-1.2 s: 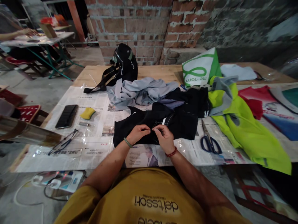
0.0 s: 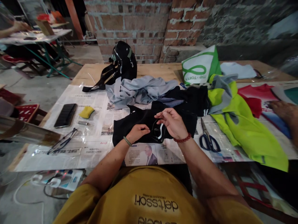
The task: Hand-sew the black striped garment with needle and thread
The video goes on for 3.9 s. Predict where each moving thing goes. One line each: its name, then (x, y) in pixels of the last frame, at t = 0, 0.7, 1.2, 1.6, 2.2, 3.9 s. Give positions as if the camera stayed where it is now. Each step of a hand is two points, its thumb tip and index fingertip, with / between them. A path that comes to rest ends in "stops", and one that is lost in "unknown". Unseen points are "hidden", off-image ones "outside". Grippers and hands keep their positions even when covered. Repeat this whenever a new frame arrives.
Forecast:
sewing needle with thread: (162, 113) (199, 69) (237, 33) (219, 51) (166, 112) hidden
left hand: (151, 131)/(149, 132) (150, 131)/(149, 132) (150, 131)/(149, 132) (149, 130)/(148, 131) (140, 131)/(146, 127) (146, 128)/(145, 128)
right hand: (165, 111)/(165, 112) (194, 69)/(199, 70) (224, 41)/(232, 38) (206, 57)/(212, 58) (165, 110)/(166, 111) unknown

